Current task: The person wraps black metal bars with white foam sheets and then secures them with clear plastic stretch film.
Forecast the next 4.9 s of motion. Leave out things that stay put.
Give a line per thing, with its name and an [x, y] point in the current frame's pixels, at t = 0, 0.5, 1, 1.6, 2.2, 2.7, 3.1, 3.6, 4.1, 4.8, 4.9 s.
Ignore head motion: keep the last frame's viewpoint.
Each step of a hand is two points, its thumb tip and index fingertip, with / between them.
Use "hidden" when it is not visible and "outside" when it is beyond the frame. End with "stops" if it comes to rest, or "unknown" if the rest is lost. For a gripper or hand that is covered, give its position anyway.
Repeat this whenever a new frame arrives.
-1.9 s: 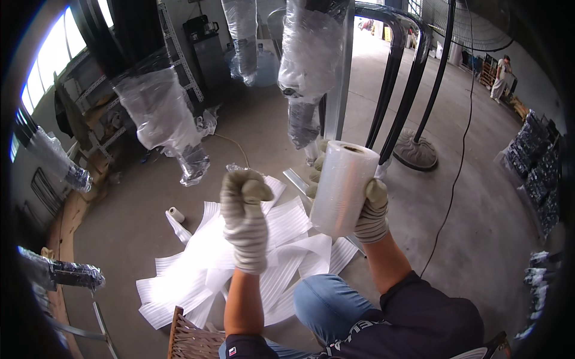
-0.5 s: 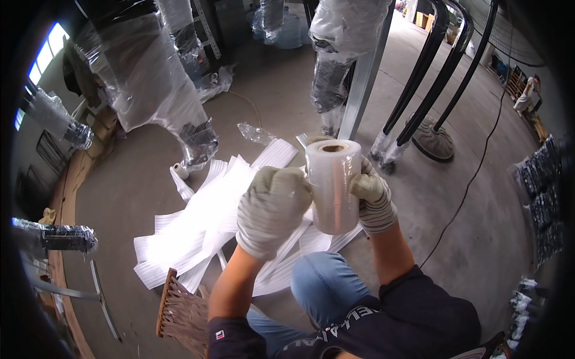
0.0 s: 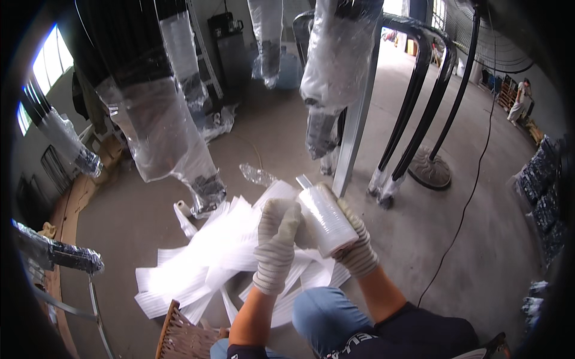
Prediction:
roll of clear stretch film: [326, 220] [348, 263] [346, 259] [328, 256] [323, 255] [283, 292] [280, 280] [292, 263] [381, 213] [382, 179] [386, 180]
small white foam piece: hidden hidden hidden hidden hidden [262, 303] [276, 288] [303, 257] [346, 201] [332, 132] [328, 123]
left hand: [294, 212]/[291, 204] [314, 242]/[316, 220] [310, 263]/[315, 261] [264, 339]/[241, 336] [283, 331]/[265, 330] [271, 278]/[270, 276] [260, 263]/[265, 261] [265, 267]/[265, 265] [290, 238]/[296, 228] [316, 104]/[308, 83] [324, 149]/[314, 93]
right hand: [343, 198]/[318, 191] [330, 278]/[344, 232] [355, 265]/[339, 246] [337, 261]/[316, 248] [329, 258]/[311, 247] [297, 299]/[267, 285] [286, 291]/[264, 279] [303, 268]/[277, 248] [389, 246]/[369, 195] [397, 209]/[355, 141] [406, 197]/[355, 143]

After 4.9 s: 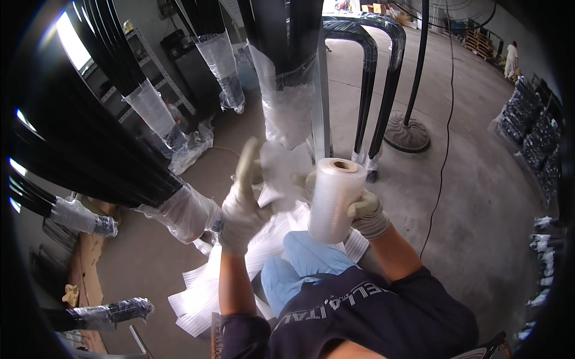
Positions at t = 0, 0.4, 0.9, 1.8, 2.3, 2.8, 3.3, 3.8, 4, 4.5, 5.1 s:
roll of clear stretch film: [336, 199] [346, 197] [330, 186] [313, 178] [314, 174] [313, 174] [314, 166] [313, 157] [320, 152] [321, 165] [321, 98]
small white foam piece: [286, 171] [291, 184] [283, 152] [284, 141] hidden hidden hidden hidden hidden hidden hidden
left hand: [288, 189]/[270, 151] [277, 183]/[270, 175] [277, 148]/[264, 136] [289, 173]/[291, 163] [286, 160]/[289, 152] [288, 163]/[289, 167] [271, 160]/[287, 164] [293, 159]/[292, 146] [283, 157]/[288, 167] [266, 144]/[270, 142] [267, 135]/[259, 124]
right hand: [349, 212]/[310, 172] [361, 202]/[326, 174] [348, 208]/[314, 151] [325, 206]/[304, 147] [338, 167]/[311, 154] [339, 162]/[307, 150] [335, 150]/[318, 144] [339, 140]/[313, 134] [311, 142]/[322, 115] [346, 143]/[322, 140] [304, 111]/[316, 80]

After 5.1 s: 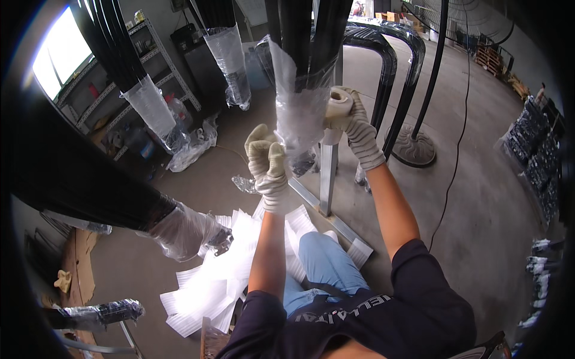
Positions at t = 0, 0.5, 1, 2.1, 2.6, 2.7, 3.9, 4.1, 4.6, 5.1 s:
roll of clear stretch film: [336, 109] [330, 108] [279, 119] [286, 185] [350, 186] [357, 184] [341, 218] [371, 213] [399, 164] [350, 166]
bundle of black metal bars with wrapped end: [302, 85] [297, 85] [303, 92] [342, 100] [349, 87] [349, 87] [322, 95] [345, 95] [326, 110] [313, 108]
left hand: [276, 146]/[268, 133] [273, 145]/[270, 117] [290, 155]/[262, 108] [288, 219]/[292, 158] [356, 212]/[324, 167] [361, 212]/[329, 168] [321, 159]/[314, 137] [337, 167]/[335, 132] [318, 174]/[324, 136] [283, 156]/[283, 124]
right hand: [317, 122]/[332, 89] [323, 109]/[320, 82] [310, 128]/[307, 108] [307, 166]/[374, 134] [362, 204]/[354, 165] [357, 206]/[354, 170] [318, 245]/[360, 196] [348, 247]/[367, 181] [382, 181]/[392, 133] [339, 137]/[321, 118]

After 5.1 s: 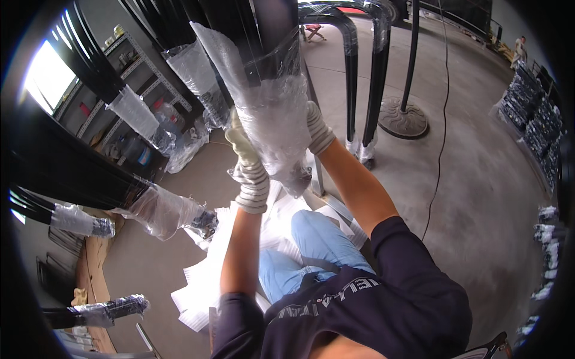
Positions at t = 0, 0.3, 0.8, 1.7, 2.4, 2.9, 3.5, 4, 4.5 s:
roll of clear stretch film: [304, 136] [275, 142] [231, 152] [308, 188] [363, 170] [331, 259] [364, 241] [346, 208] [442, 32]
bundle of black metal bars with wrapped end: [268, 90] [254, 101] [269, 86] [288, 82] [308, 79] [273, 77] [264, 62] [255, 70] [255, 70]
left hand: [243, 137]/[245, 110] [256, 144]/[254, 131] [258, 155]/[228, 140] [284, 185]/[279, 119] [338, 158]/[285, 123] [307, 124]/[266, 105] [287, 120]/[237, 95] [292, 182]/[300, 170] outside
right hand: [295, 112]/[275, 97] [284, 119]/[278, 93] [261, 153]/[307, 91] [292, 214]/[318, 163] [338, 199]/[371, 139] [336, 251]/[313, 223] [393, 256]/[355, 191] [366, 225]/[332, 173] [449, 35]/[376, 26]

